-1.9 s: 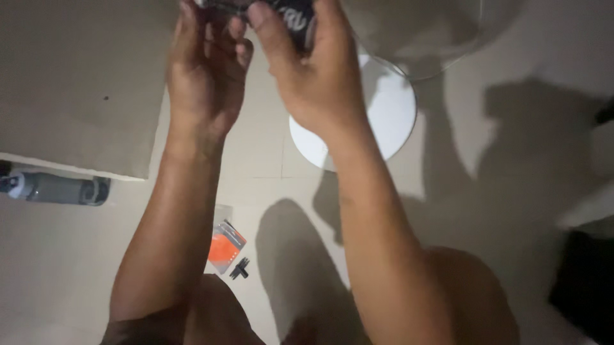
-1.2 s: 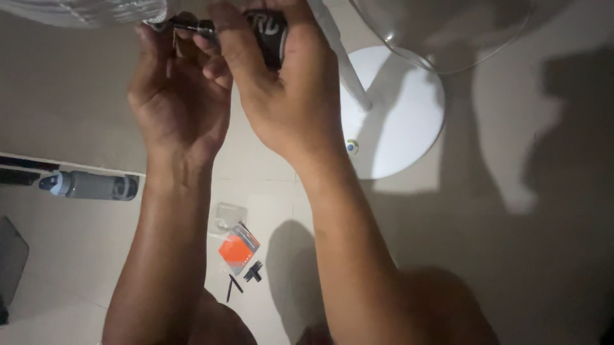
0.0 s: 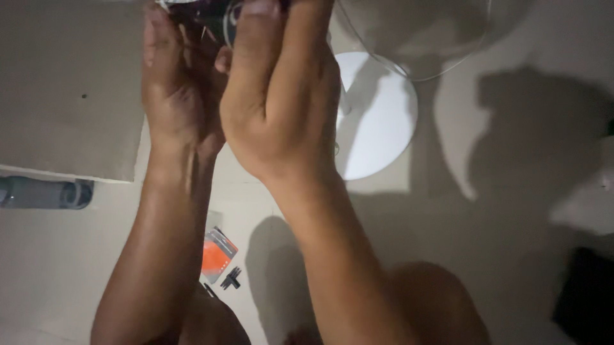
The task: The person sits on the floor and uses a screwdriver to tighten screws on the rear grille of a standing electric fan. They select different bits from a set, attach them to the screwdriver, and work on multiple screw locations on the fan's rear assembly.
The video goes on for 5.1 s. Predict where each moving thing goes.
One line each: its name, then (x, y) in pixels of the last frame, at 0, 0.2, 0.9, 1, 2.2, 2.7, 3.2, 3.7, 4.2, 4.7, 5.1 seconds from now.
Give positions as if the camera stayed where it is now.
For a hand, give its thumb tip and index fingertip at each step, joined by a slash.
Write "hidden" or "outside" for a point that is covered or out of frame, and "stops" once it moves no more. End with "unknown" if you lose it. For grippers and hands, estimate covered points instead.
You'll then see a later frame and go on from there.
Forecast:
stubby black screwdriver handle: (235, 19) (218, 23) (224, 21) (230, 23) (241, 34) (246, 78) (218, 185) (237, 217) (251, 239) (256, 245) (258, 242)
dark screwdriver bit: hidden hidden hidden hidden outside (7, 139) (126, 238) (205, 293) (215, 294) (198, 286) hidden
black bit holder with bits: (231, 279) (231, 279) (231, 279) (231, 279) (231, 279) (231, 279) (231, 279) (231, 279) (231, 279) (231, 279) (237, 262)
left hand: (152, 16)/(182, 14) (153, 12)/(184, 11) (165, 10)/(189, 10) (166, 11)/(190, 11) (193, 17)/(220, 13) (193, 65)/(209, 51) (192, 198)/(201, 197) (251, 281)/(254, 278) (233, 294)/(238, 296) (228, 286)/(223, 282) (231, 274)/(225, 266)
right hand: (261, 15)/outside (257, 11)/outside (225, 37)/outside (227, 41)/outside (247, 61)/outside (240, 84)/(236, 64) (213, 191)/(211, 194) (238, 280)/(244, 276) (246, 250)/(251, 248) (257, 254)/(253, 247) (257, 249)/(251, 241)

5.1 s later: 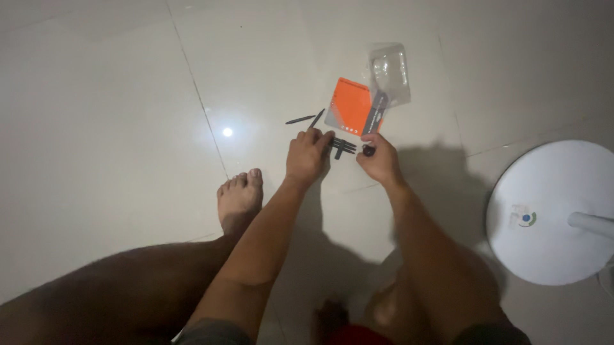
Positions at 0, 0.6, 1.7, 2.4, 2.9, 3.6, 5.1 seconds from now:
stubby black screwdriver handle: (368, 149) (366, 149) (422, 129) outside outside outside outside
dark screwdriver bit: hidden (349, 149) (387, 134) (553, 263) (606, 330) (600, 341) (582, 329)
left hand: (326, 147)/(331, 135) (328, 146)/(332, 139) (379, 140)/(381, 130) (562, 298)/(570, 248) outside outside outside/(596, 297)
right hand: (360, 154)/(364, 138) (351, 151)/(355, 148) (401, 135)/(399, 134) (568, 285)/outside outside outside outside

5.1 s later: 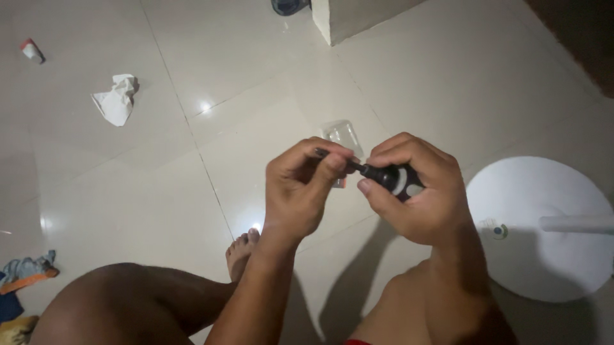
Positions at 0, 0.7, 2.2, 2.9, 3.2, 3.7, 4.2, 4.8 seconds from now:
stubby black screwdriver handle: (395, 179) (379, 168) outside outside outside outside outside outside
dark screwdriver bit: (339, 159) (325, 147) outside outside outside outside outside outside
left hand: (341, 155)/(348, 153) (336, 148)/(345, 145) outside outside outside outside outside outside
right hand: (362, 184)/(374, 165) (355, 170)/(360, 150) outside outside outside outside outside outside

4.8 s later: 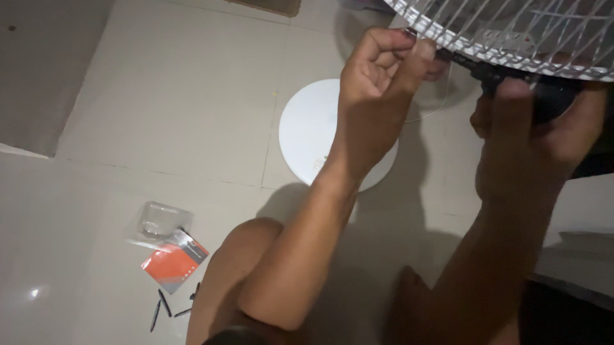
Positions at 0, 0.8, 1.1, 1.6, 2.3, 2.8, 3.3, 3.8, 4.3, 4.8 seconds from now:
stubby black screwdriver handle: (532, 94) (517, 89) (509, 102) (522, 110) (516, 103) (534, 105) (523, 112) (513, 114) (513, 114) (519, 109)
dark screwdriver bit: (455, 58) (460, 57) (463, 66) (466, 74) (466, 76) (472, 70) (476, 79) (470, 76) (470, 75) (472, 71)
left hand: (425, 49)/(421, 52) (436, 44)/(450, 44) (436, 43)/(457, 39) (436, 52)/(448, 68) (441, 58)/(450, 69) (443, 57)/(455, 70) (454, 59)/(456, 79) (444, 58)/(450, 76) (447, 58)/(455, 74) (445, 56)/(455, 70)
right hand: (507, 98)/(531, 72) (528, 111)/(499, 98) (508, 96)/(508, 82) (493, 110)/(497, 93) (552, 102)/(518, 84) (497, 113)/(513, 72) (540, 112)/(526, 82) (531, 115)/(537, 63) (527, 109)/(542, 74) (545, 98)/(567, 65)

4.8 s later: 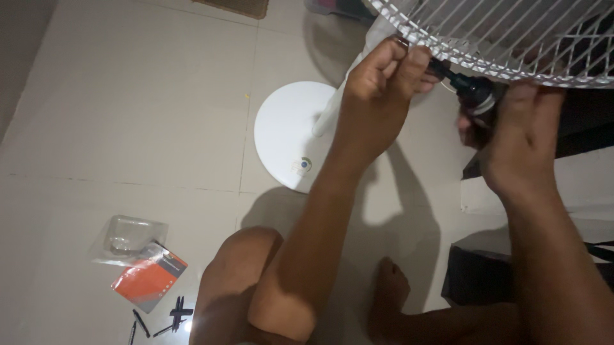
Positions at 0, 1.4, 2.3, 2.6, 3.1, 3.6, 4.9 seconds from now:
stubby black screwdriver handle: (482, 103) (499, 96) (504, 101) (493, 90) (494, 95) (498, 99) (497, 107)
right hand: (503, 92)/(518, 64) (499, 94)/(521, 57) (466, 109)/(523, 58) (509, 92)/(514, 57) (491, 102)/(524, 57) (506, 102)/(525, 55) (471, 107)/(564, 50)

